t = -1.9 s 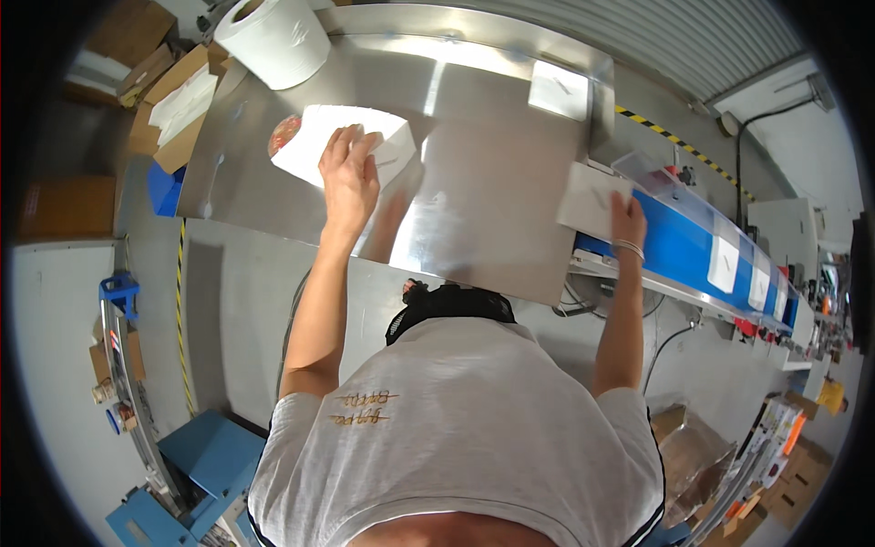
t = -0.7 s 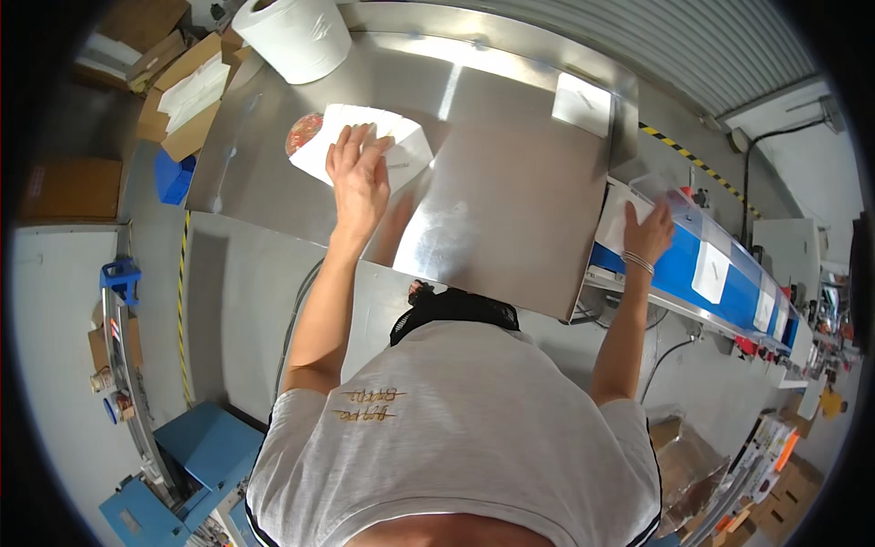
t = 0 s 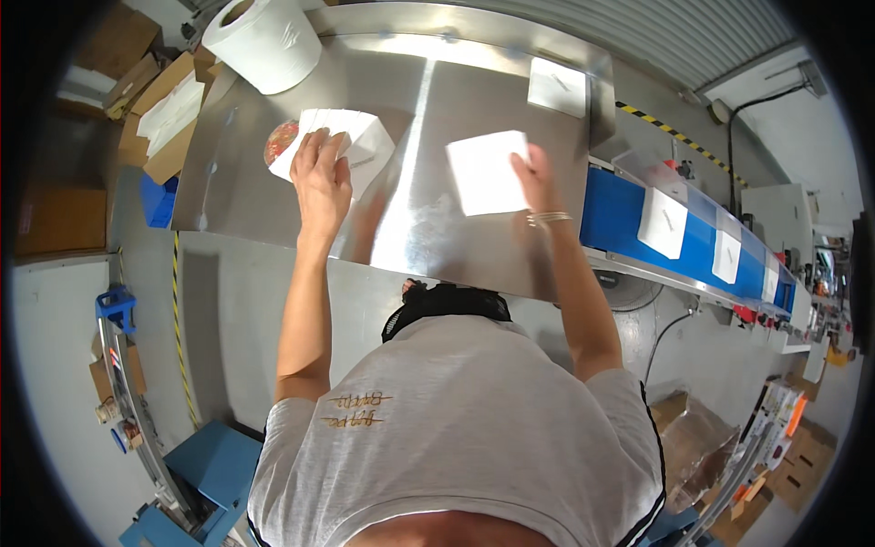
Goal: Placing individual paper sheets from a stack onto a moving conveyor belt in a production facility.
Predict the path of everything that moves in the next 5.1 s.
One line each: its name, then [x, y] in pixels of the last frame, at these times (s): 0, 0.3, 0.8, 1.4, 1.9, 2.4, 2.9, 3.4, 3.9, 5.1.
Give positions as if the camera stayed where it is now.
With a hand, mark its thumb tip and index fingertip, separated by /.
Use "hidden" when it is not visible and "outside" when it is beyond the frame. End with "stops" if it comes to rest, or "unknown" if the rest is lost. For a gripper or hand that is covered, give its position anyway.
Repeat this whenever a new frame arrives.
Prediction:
stack of white paper napkins: [342, 148] [329, 147] [323, 144] [323, 147] [303, 142] [414, 183] [552, 235] [543, 230] [528, 216] [540, 215]
white folded paper sheet: [488, 172] [609, 196] [758, 278] [758, 278] [758, 278] [758, 278] [758, 278] [758, 278] [758, 278] hidden
white folded paper sheet: hidden hidden [383, 146] [629, 205] [709, 247] [709, 247] [709, 247] [709, 247] [709, 247] hidden
white folded paper sheet: hidden hidden hidden hidden [346, 151] [553, 201] [655, 224] [707, 251] stops
white folded paper sheet: hidden hidden hidden hidden hidden hidden hidden [512, 225] [610, 215] [745, 271]
left hand: [337, 163]/[340, 136] [340, 165]/[349, 142] [349, 164]/[347, 133] [330, 163]/[338, 143] [348, 168]/[320, 129] [383, 185]/[369, 157] [470, 232]/[486, 207] [473, 233]/[489, 215] [449, 221]/[465, 192] [453, 214]/[467, 192]
right hand: [511, 158]/[514, 157] [617, 188]/[637, 189] [400, 159]/[398, 131] [625, 195]/[651, 196] [381, 157]/[375, 125] [567, 181]/[570, 188] [637, 212]/[658, 201] [509, 223]/[505, 198] [629, 208]/[633, 207] [660, 211]/[664, 212]

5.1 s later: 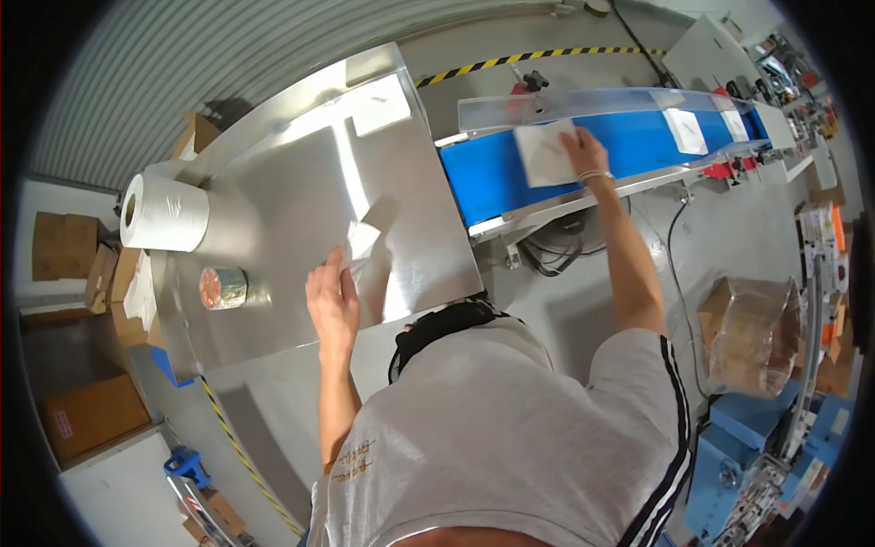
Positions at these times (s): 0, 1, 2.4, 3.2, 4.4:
stack of white paper napkins: [361, 246] [560, 173] [720, 151] hidden hidden
white folded paper sheet: [547, 153] [674, 131] [674, 131] hidden hidden
left hand: [340, 273]/[337, 250] [435, 203]/[426, 183] [445, 244]/[448, 243] [447, 265]/[433, 239] [582, 505]/[594, 495]
right hand: [559, 135]/[567, 133] [523, 165]/[519, 162] [451, 346]/[454, 343] [456, 433]/[455, 431] [509, 515]/[503, 511]

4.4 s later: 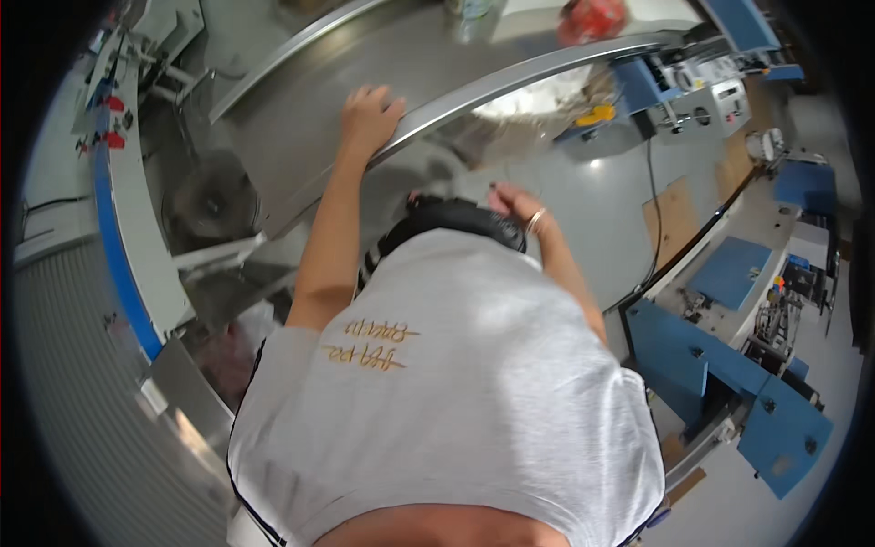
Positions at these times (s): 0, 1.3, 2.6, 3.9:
left hand: [401, 106]/[387, 94] [358, 125]/[351, 122] [596, 46]/[580, 15] [371, 35]/[371, 46]
right hand: [496, 187]/[490, 199] [508, 151]/[489, 139] [622, 38]/[615, 18] [419, 85]/[420, 78]

